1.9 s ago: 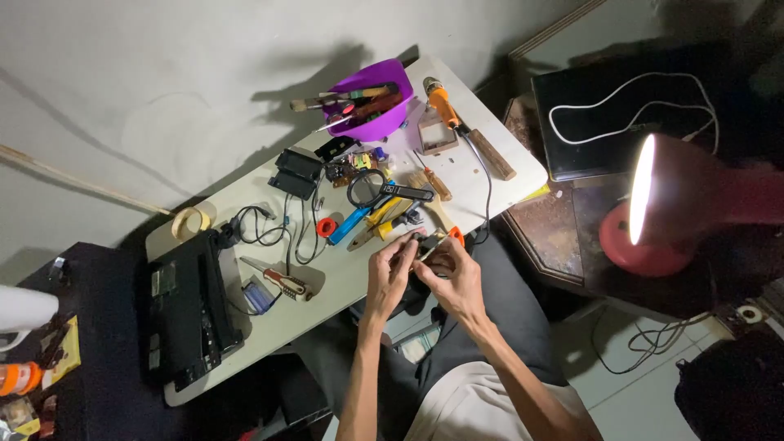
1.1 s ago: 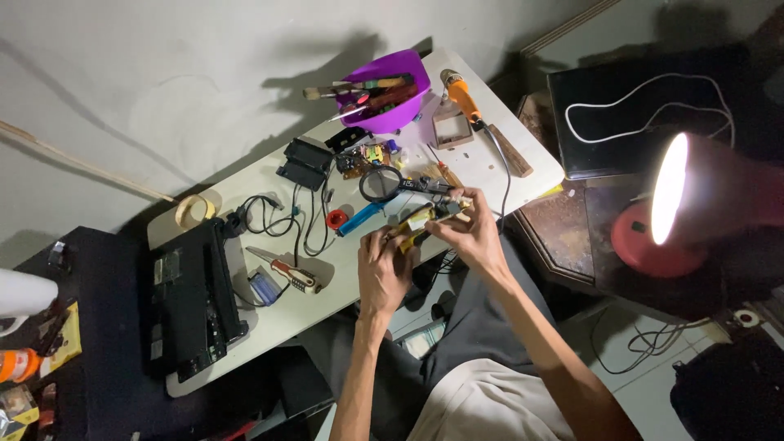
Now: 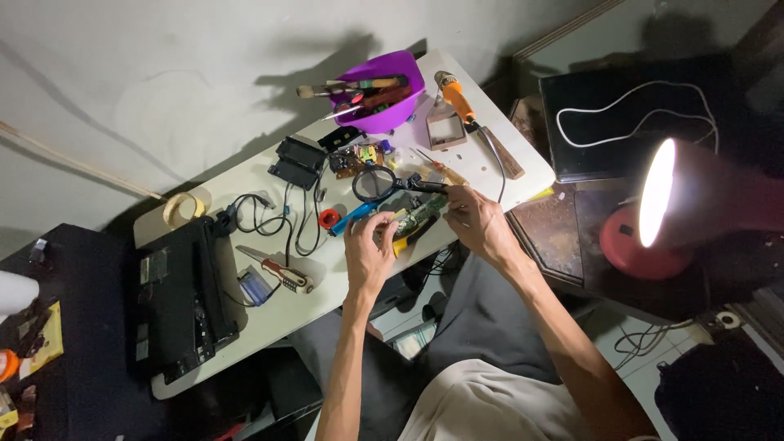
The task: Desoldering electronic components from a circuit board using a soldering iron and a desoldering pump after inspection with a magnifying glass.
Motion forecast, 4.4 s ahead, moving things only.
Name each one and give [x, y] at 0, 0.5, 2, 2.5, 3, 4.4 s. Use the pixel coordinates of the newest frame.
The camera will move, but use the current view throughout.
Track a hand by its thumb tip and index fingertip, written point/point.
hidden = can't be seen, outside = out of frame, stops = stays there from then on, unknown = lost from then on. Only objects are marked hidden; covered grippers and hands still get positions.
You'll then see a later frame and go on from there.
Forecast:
left hand: [399, 224]/[394, 216] [397, 232]/[394, 222] [403, 224]/[395, 214] [436, 300]/[447, 275] unknown
right hand: [448, 218]/[447, 196] [433, 205]/[435, 199] [441, 207]/[437, 204] [440, 209]/[437, 202] [433, 204]/[435, 203] [444, 188]/[442, 200]

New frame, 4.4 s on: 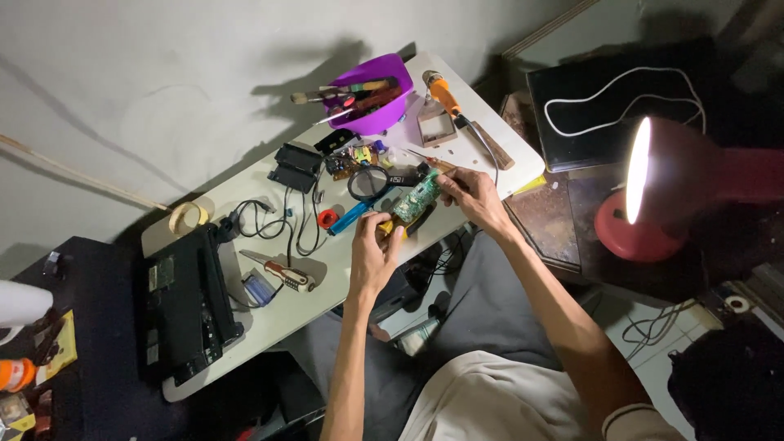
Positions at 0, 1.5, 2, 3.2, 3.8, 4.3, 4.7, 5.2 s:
red and blue solder spool: [327, 218] [327, 218] [327, 218] [327, 218] [320, 211] [397, 301] [399, 309] [389, 294]
orange-tipped paintbrush: hidden [411, 159] [421, 158] [431, 161] stops
left hand: [402, 228]/[387, 213] [399, 217]/[392, 213] [402, 222]/[393, 213] [312, 242]/[317, 230] [320, 225]/[317, 203] [384, 314]/[399, 285] [382, 306]/[404, 292] [406, 281]/[412, 277]
right hand: [439, 177]/[438, 190] [417, 147]/[409, 168] [428, 152]/[422, 185] [448, 197]/[440, 187] [461, 273]/[444, 271] [417, 289]/[406, 278] [418, 289]/[414, 292] [440, 253]/[438, 257]

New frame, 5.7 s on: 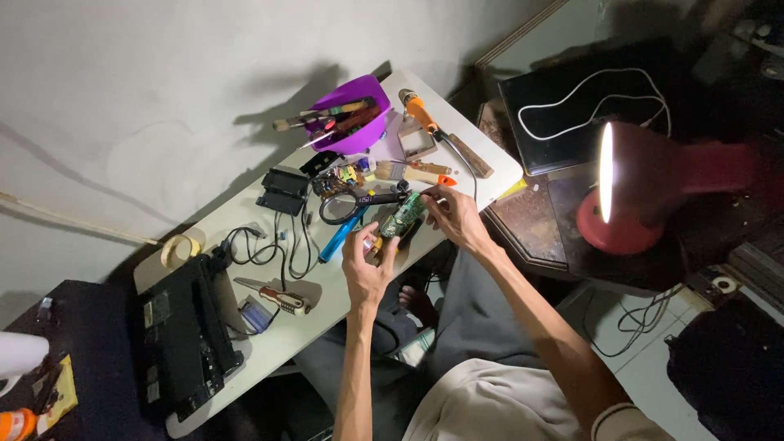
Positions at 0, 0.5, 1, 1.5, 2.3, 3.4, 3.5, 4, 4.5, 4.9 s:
red and blue solder spool: [369, 246] [370, 247] [373, 247] [375, 250] hidden [366, 228] [360, 229] [389, 243] stops
black magnifying glass: [355, 205] [355, 205] [355, 205] [355, 205] [359, 207] [333, 215] stops
left hand: [395, 240]/[375, 226] [405, 249]/[373, 227] [406, 245]/[377, 224] [396, 238]/[379, 224] [359, 212]/[351, 205] [377, 224]/[367, 205] [373, 227]/[361, 208] [408, 244]/[397, 225] [410, 238]/[410, 231] [407, 236]/[407, 236]
right hand: [424, 200]/[423, 198] [419, 196]/[420, 207] [420, 200]/[423, 211] [421, 203]/[424, 215] [420, 203]/[419, 213] [422, 197]/[420, 202] [425, 196]/[422, 197] [406, 229]/[405, 221] [417, 228]/[421, 227] [426, 217]/[426, 215]

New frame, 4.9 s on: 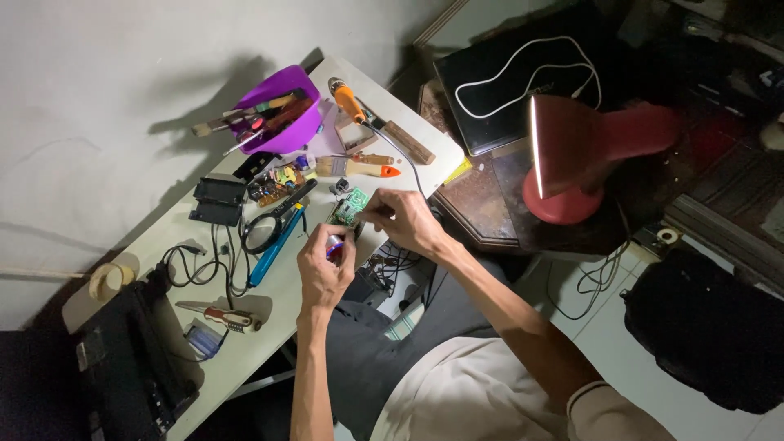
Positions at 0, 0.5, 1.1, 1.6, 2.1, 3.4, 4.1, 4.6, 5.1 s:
red and blue solder spool: [334, 249] [317, 243] [305, 243] [312, 240] [318, 235] [336, 237] [333, 235] [326, 235] [298, 267]
orange soldering iron: [348, 103] [348, 103] [352, 102] [381, 130] [436, 238] [431, 256] [434, 256] [436, 255] [445, 253]
left hand: [348, 237]/[349, 236] [323, 228]/[326, 223] [315, 224]/[315, 220] [323, 225]/[323, 220] [338, 228]/[335, 224] [345, 227]/[347, 225] [343, 228]/[345, 227] [339, 232]/[337, 226] [304, 246]/[302, 242]
right hand: [365, 215]/[366, 212] [352, 155]/[376, 132] [343, 124]/[352, 93] [381, 144]/[383, 123] [439, 236]/[449, 233] [429, 257]/[431, 243] [432, 259]/[434, 246] [434, 259]/[436, 246] [443, 256]/[442, 246]

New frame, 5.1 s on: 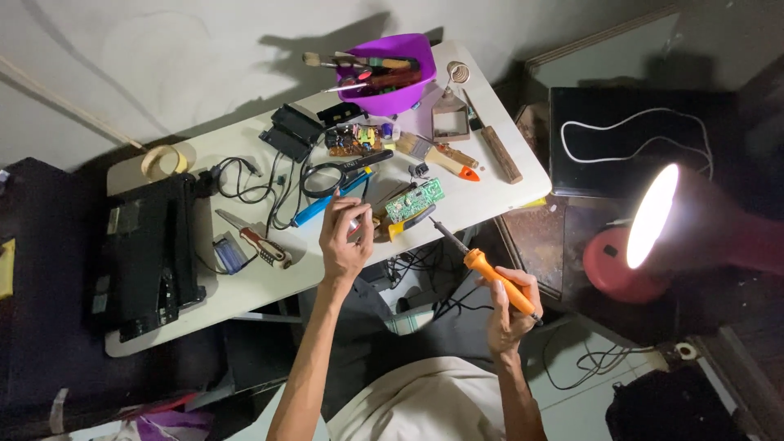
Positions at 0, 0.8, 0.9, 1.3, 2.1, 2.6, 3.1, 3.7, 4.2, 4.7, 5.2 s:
red and blue solder spool: [355, 227] [369, 232] [369, 232] [389, 226] [396, 220] stops
left hand: [369, 209]/[370, 205] [386, 217]/[384, 213] [387, 218]/[386, 213] [404, 215]/[402, 213] stops
right hand: [498, 277]/[499, 267] [494, 279]/[496, 268] [495, 278]/[498, 268] [497, 277]/[501, 264] [490, 274]/[494, 259] [485, 273]/[490, 258] [485, 274]/[490, 259] [484, 275]/[488, 258] [483, 273]/[488, 257] [482, 274]/[488, 259] [477, 276]/[484, 259]

